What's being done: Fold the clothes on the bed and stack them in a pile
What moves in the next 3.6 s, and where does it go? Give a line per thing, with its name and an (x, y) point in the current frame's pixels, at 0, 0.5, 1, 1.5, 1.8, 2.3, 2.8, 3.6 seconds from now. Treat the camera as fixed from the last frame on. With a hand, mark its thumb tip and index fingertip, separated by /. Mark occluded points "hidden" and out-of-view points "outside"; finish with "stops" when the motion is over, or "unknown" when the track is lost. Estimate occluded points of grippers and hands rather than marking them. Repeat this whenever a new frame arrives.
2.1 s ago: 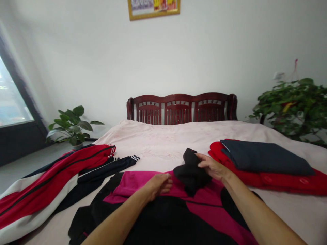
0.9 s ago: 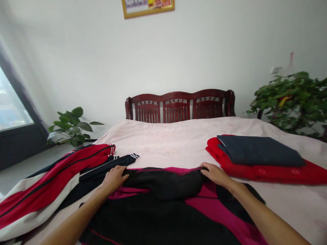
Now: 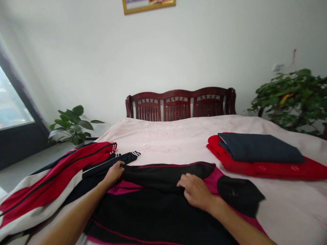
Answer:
magenta and black jacket: (169, 203) (168, 205) (170, 204) (173, 202) (172, 204) (176, 204) (174, 205) (172, 201)
left hand: (122, 167)/(124, 162) (181, 201)/(187, 198) (181, 208)/(192, 204) (133, 175)/(137, 172) (131, 176)/(135, 173) (105, 187)/(109, 182) (112, 177)/(114, 175) (112, 179)/(115, 177)
right hand: (188, 191)/(178, 190) (202, 165)/(204, 166) (206, 164)/(204, 163) (171, 194)/(168, 179) (173, 200)/(169, 185) (174, 199)/(170, 185) (175, 199)/(171, 185) (171, 201)/(168, 188)

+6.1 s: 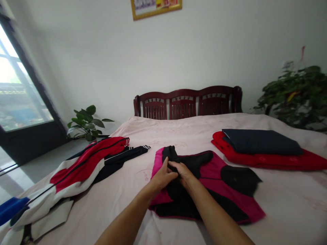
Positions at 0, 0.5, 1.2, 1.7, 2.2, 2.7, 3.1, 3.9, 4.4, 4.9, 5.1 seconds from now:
magenta and black jacket: (199, 185) (204, 187) (206, 188) (204, 188) (204, 188) (204, 188) (192, 188) (166, 191) (168, 191) (165, 191) (163, 189)
left hand: (179, 175)/(170, 158) (191, 206)/(192, 185) (188, 217)/(195, 206) (186, 192)/(188, 181) (191, 199)/(191, 184) (172, 177)/(169, 172) (163, 177)/(163, 174) (139, 180)/(137, 178) (171, 174)/(175, 171) (204, 177)/(209, 175) (207, 173)/(206, 174)
right hand: (168, 161)/(166, 162) (199, 167)/(197, 164) (190, 170)/(196, 160) (192, 170)/(187, 162) (190, 167)/(188, 163) (190, 173)/(192, 163) (179, 179)/(180, 168) (222, 187)/(213, 180) (211, 183)/(212, 186) (220, 197)/(207, 189) (213, 192)/(205, 183)

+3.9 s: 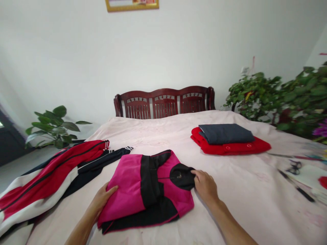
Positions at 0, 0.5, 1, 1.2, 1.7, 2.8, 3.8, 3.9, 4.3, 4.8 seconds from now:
left hand: (119, 184)/(117, 182) (152, 172)/(156, 168) (183, 170)/(187, 167) (186, 166)/(185, 167) (191, 163)/(183, 165) unknown
right hand: (198, 176)/(191, 172) (189, 174)/(190, 177) (196, 185)/(185, 180) (190, 182)/(184, 176) (190, 179)/(186, 176) (191, 177)/(186, 171) (184, 174)/(183, 174) (184, 174)/(181, 174) (188, 174)/(182, 172) (195, 168)/(191, 165)

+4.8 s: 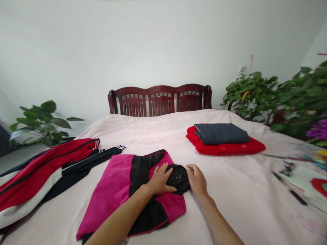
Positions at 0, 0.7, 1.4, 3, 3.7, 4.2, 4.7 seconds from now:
magenta and black jacket: (134, 193) (134, 192) (135, 194) (145, 188) (175, 185) (171, 187) (178, 179)
right hand: (189, 169)/(185, 167) (187, 166)/(185, 164) (192, 179)/(189, 177) (153, 163)/(144, 162) (184, 168)/(185, 164) (181, 168)/(176, 169) (188, 164)/(185, 155)

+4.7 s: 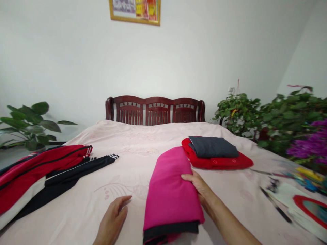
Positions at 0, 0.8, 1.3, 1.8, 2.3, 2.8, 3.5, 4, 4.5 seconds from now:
magenta and black jacket: (172, 193) (222, 143) (220, 144) (222, 147) stops
left hand: (125, 207)/(129, 197) (125, 209)/(131, 202) (125, 211)/(133, 202) (123, 213)/(132, 203) (107, 216)/(111, 199) (104, 216)/(110, 200) stops
right hand: (181, 177)/(179, 167) (222, 146)/(222, 141) (222, 148)/(220, 147) (175, 187)/(173, 179) (170, 193)/(169, 184) stops

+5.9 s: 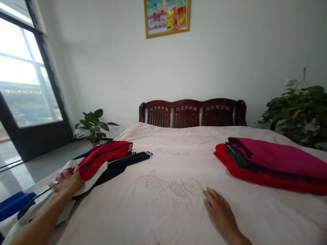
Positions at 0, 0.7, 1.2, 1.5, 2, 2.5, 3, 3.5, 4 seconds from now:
red, white and navy track jacket: (79, 174) (98, 166) (162, 185) stops
left hand: (85, 176)/(79, 169) (104, 152)/(102, 156) (173, 224)/(177, 218) (169, 223)/(178, 212) stops

